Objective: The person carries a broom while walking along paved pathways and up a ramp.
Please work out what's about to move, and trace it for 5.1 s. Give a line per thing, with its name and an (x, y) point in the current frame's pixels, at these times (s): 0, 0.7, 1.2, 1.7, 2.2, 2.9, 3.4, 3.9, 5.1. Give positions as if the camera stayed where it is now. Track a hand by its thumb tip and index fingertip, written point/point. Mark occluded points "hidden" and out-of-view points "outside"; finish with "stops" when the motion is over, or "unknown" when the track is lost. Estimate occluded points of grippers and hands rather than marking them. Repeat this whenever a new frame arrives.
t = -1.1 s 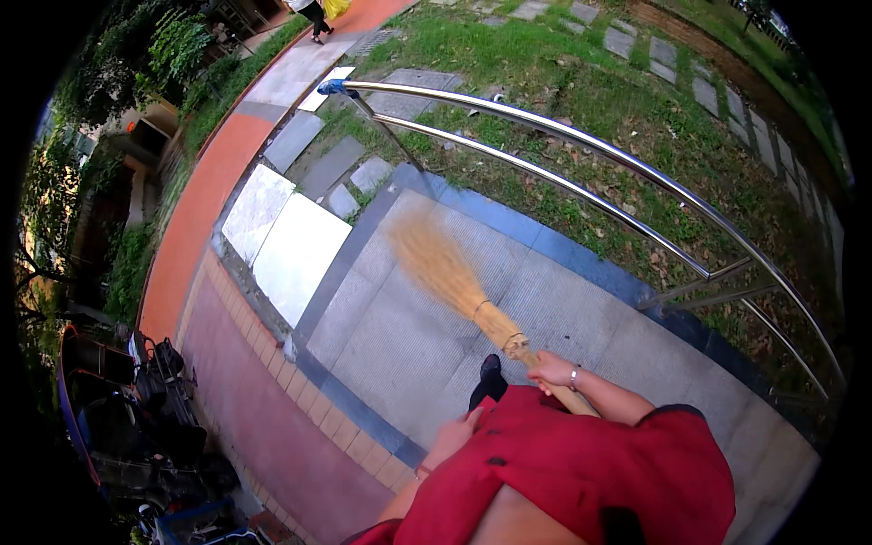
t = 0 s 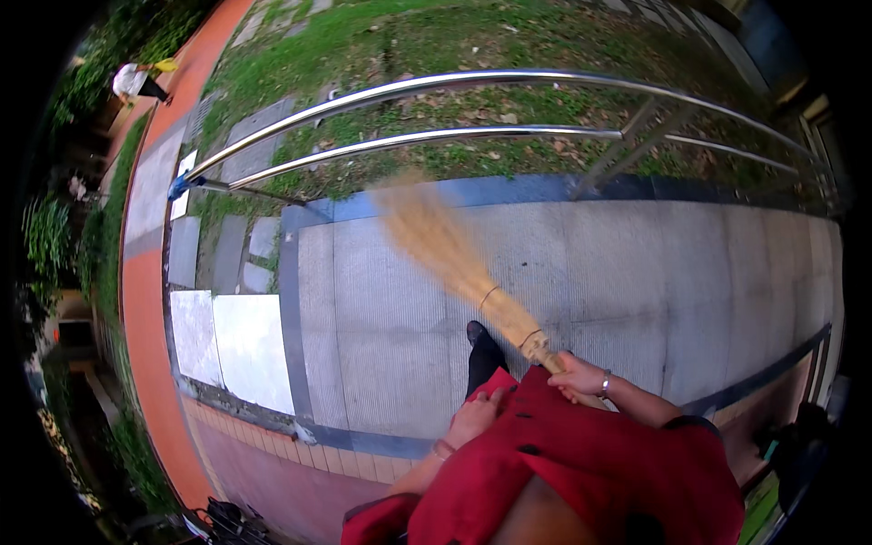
straw broom: (496, 302) (682, 355) (714, 343) (769, 303) (776, 316) (805, 309) (837, 291) (833, 332) hidden
left hand: (501, 409)/(498, 389) (633, 425)/(638, 407) (706, 370)/(703, 361) (753, 335)/(751, 329) (784, 326)/(781, 321) (806, 314)/(805, 310) (825, 289)/(823, 286) (831, 269)/(828, 266) (845, 266)/(843, 267)
right hand: (551, 381)/(557, 370) (685, 427)/(686, 417) (715, 423)/(716, 406) (759, 389)/(760, 385) (767, 376)/(763, 382) (807, 361)/(804, 358) (834, 317)/(832, 323) (828, 342)/(828, 341) unknown

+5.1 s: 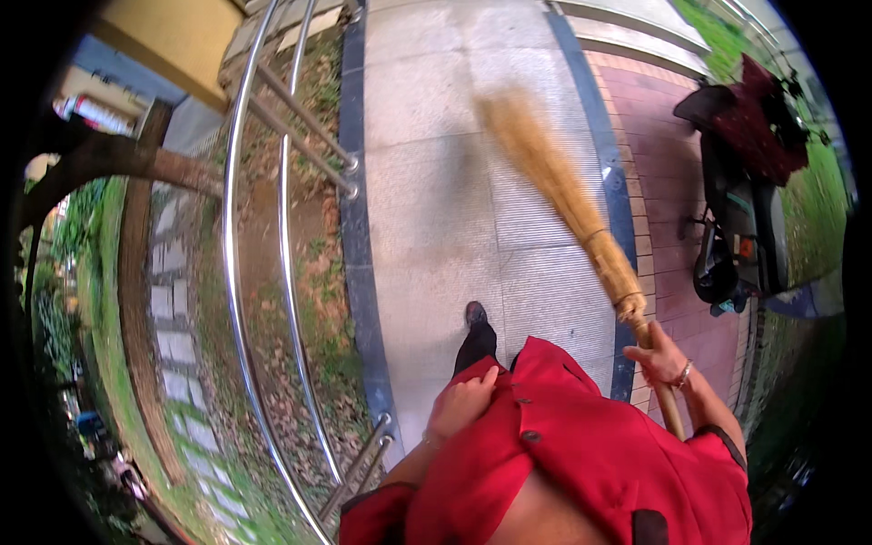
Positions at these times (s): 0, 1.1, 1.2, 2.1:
straw broom: (597, 245) (635, 164) (636, 138) (577, 23)
left hand: (490, 388)/(491, 369) (542, 317)/(540, 304) (530, 288)/(529, 278) (481, 81)/(481, 77)
right hand: (630, 353)/(645, 342) (663, 232)/(666, 227) (651, 192)/(653, 193) (584, 56)/(588, 59)

